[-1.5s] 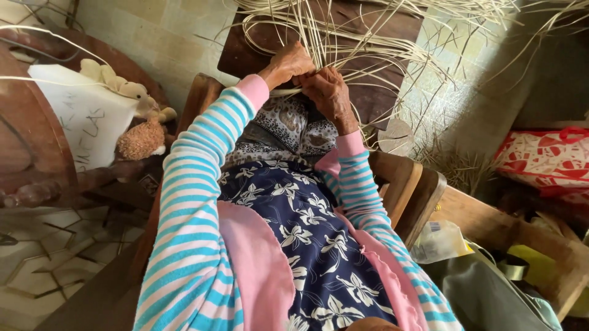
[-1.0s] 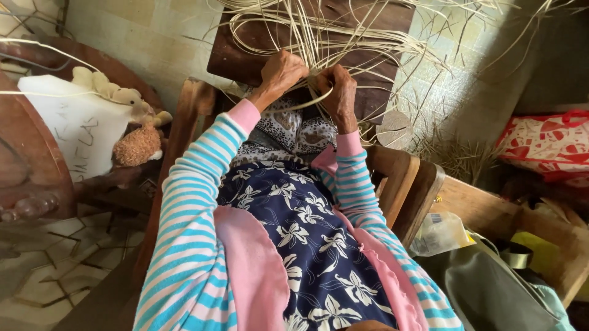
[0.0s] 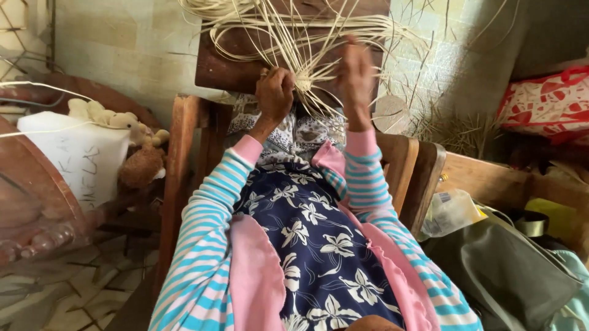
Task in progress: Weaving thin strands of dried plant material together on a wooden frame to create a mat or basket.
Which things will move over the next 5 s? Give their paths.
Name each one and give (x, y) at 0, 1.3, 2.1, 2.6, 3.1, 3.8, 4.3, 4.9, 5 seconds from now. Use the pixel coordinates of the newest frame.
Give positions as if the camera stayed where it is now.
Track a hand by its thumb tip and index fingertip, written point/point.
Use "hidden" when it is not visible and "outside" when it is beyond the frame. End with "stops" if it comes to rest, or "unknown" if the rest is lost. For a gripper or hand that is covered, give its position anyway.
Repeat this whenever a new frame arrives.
partly woven bunch of dried strands: (303, 82) (299, 80) (292, 75) (293, 75) (300, 76) (298, 82) (300, 83) (295, 85) (294, 85)
right hand: (352, 49)/(350, 42) (296, 66)/(306, 69) (294, 71)/(298, 74) (299, 74)/(301, 77) (295, 85)/(300, 86) (294, 89)/(298, 89) (293, 69)/(306, 67) (292, 71)/(303, 73) (294, 71)/(301, 73)

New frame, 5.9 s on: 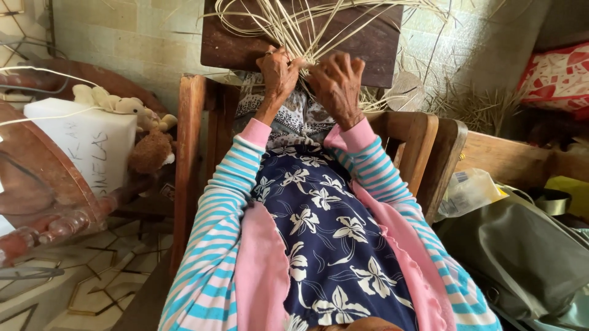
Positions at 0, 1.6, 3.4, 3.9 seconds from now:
right hand: (306, 68)/(310, 63) (314, 86)/(307, 69) (308, 47)/(317, 49) (310, 47)/(321, 58)

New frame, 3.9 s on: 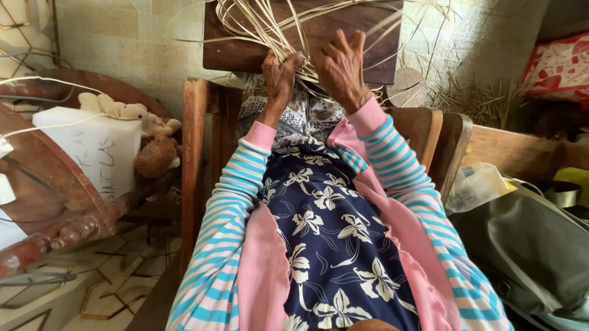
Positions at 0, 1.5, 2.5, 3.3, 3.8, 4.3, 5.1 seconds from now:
partly woven bunch of dried strands: (304, 64) (322, 25) (331, 20) (318, 43) (332, 53) outside (306, 22)
left hand: (299, 51)/(298, 56) (301, 86)/(270, 73) (317, 7)/(327, 8) (347, 40)/(348, 30) unknown
right hand: (312, 46)/(323, 56) (338, 39)/(343, 32) (376, 45)/(378, 44) (345, 95)/outside (357, 85)/(365, 78) (344, 46)/(355, 50) (318, 69)/(324, 79)

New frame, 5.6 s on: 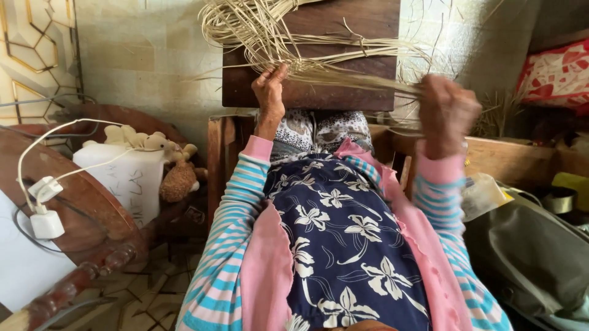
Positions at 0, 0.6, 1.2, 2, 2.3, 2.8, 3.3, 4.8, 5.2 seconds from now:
partly woven bunch of dried strands: (299, 70) (293, 67) (309, 78) (309, 89) (309, 90) (307, 90) (306, 85) (298, 88) (296, 89)
left hand: (288, 62)/(286, 71) (301, 74)/(299, 81) (308, 80)/(303, 80) (305, 82)/(292, 88) (309, 84)/(296, 91) (307, 84)/(296, 92) (307, 89)/(288, 90) (289, 83)/(273, 90) (286, 94)/(285, 93)
right hand: (428, 92)/(431, 93) (403, 216)/(424, 202) (318, 97)/(322, 82) (321, 110)/(324, 99) (307, 116)/(310, 104) (324, 103)/(320, 97) (318, 85)/(316, 87) (309, 89)/(307, 88) (306, 90)/(304, 88)

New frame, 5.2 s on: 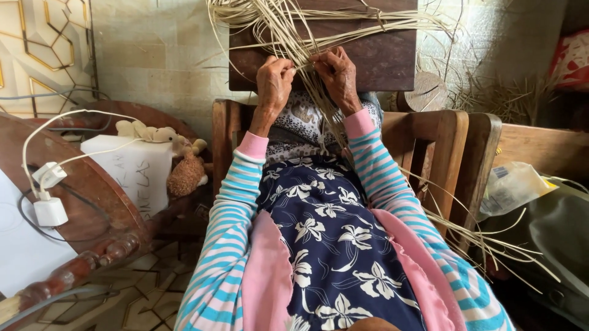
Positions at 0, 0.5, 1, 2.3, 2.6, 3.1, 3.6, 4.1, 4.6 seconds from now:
left hand: (292, 70)/(292, 68) (299, 69)/(296, 72) (297, 71)/(293, 76) (296, 68)/(294, 77) (304, 70)/(300, 74) (300, 68)/(298, 73) (307, 67)/(303, 73) (307, 68)/(303, 75) (309, 71)/(305, 78)
right hand: (314, 62)/(312, 59) (314, 62)/(310, 59) (314, 63)/(310, 61) (311, 65)/(315, 63) (311, 65)/(314, 63) (312, 64)/(316, 63) (332, 55)/(322, 32) (314, 67)/(308, 53) (316, 69)/(306, 51)

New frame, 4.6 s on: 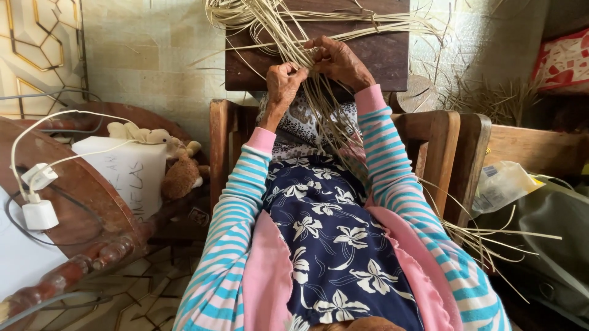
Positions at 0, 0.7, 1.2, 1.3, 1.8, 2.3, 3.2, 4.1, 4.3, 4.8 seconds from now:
left hand: (307, 69)/(303, 77) (312, 70)/(303, 78) (299, 75)/(299, 74) (296, 73)/(295, 76) (300, 73)/(296, 79) (299, 73)/(295, 80) (301, 73)/(294, 69) (308, 74)/(303, 76) (305, 72)/(304, 78) (300, 73)/(300, 82)

